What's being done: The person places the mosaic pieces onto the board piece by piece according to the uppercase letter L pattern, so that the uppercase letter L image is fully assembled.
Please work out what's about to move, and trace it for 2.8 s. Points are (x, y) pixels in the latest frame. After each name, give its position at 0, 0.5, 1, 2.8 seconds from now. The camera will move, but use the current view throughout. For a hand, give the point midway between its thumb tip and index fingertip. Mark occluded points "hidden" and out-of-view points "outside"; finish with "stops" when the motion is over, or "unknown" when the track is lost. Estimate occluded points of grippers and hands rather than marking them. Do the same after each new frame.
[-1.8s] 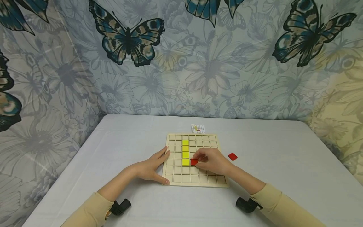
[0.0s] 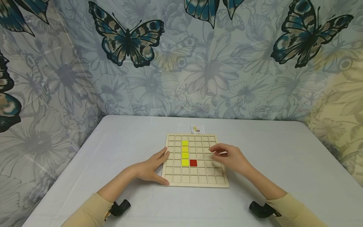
right hand: (216, 154) (230, 153) (237, 156) unknown

